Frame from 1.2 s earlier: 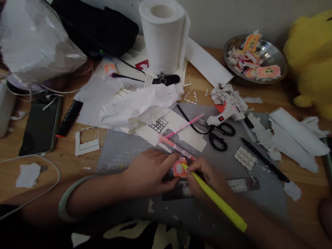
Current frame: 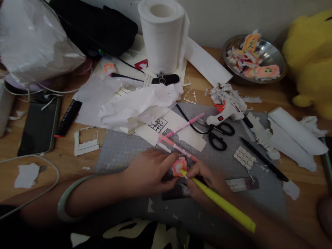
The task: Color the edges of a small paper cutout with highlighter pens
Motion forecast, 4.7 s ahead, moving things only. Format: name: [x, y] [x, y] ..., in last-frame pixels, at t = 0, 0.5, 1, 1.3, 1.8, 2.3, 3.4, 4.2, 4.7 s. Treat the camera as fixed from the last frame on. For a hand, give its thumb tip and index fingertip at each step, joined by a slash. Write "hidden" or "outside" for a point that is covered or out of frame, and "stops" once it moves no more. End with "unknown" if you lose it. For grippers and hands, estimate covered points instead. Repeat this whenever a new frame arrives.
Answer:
yellow highlighter pen: [219, 202] [216, 203] [216, 205] [218, 203] [216, 204] [214, 204] [218, 196] [210, 201] [210, 199]
right hand: [190, 180]/[188, 179] [190, 184]/[189, 185] [191, 183]/[189, 183] [190, 179]/[189, 178] [191, 184]/[190, 185] [189, 182]/[187, 181] [188, 179]/[187, 176] [188, 180]/[185, 179] [187, 179]/[184, 179]

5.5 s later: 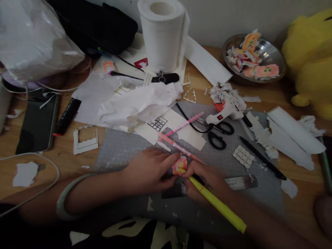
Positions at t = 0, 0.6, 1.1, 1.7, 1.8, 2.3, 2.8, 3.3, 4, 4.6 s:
yellow highlighter pen: [213, 200] [213, 201] [210, 201] [213, 205] [212, 205] [208, 200] [214, 200] [218, 193] [222, 183] [222, 179]
right hand: [188, 182]/[186, 182] [187, 184]/[184, 183] [189, 186]/[180, 183] [189, 186]/[183, 187] [188, 184]/[181, 183] [188, 182]/[180, 181] [189, 182]/[185, 183] [190, 177]/[187, 177] [193, 172]/[191, 175] [195, 172]/[192, 175]

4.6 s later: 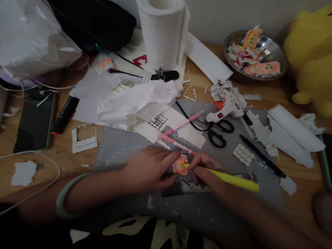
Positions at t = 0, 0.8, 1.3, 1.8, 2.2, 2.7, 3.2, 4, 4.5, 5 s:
yellow highlighter pen: [223, 177] [220, 189] [216, 189] [216, 189] [214, 193] [213, 196] [213, 195] [221, 192] [203, 186] [197, 188]
left hand: [175, 174]/[179, 156] [176, 174]/[178, 156] [175, 174]/[180, 156] [175, 174]/[180, 156] [175, 174]/[180, 156] [175, 174]/[180, 156] [175, 174]/[180, 156] [177, 176]/[178, 139] [176, 182]/[181, 146] [182, 191]/[180, 170]
right hand: [195, 170]/[192, 173] [194, 173]/[191, 176] [192, 175]/[188, 176] [191, 175]/[186, 175] [189, 178]/[185, 177] [190, 180]/[184, 180] [190, 179]/[185, 179] [192, 179]/[192, 172] [183, 186]/[177, 183] [186, 200]/[193, 194]

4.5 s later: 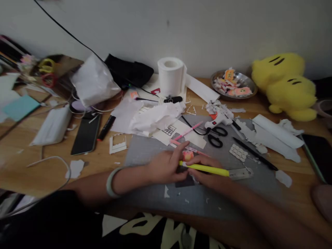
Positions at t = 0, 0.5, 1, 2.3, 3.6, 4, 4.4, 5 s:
yellow highlighter pen: [205, 169] [201, 167] [192, 164] [180, 163] [182, 165] stops
left hand: [186, 171]/[187, 142] [191, 172]/[188, 161] [192, 168]/[190, 163] [98, 134]/[80, 126] [70, 158]/[78, 147] [75, 159]/[85, 149] [77, 157]/[86, 148] [69, 157]/[78, 147]
right hand: [191, 170]/[186, 167] [193, 171]/[198, 170] [204, 164]/[197, 161] [198, 160]/[193, 159] stops

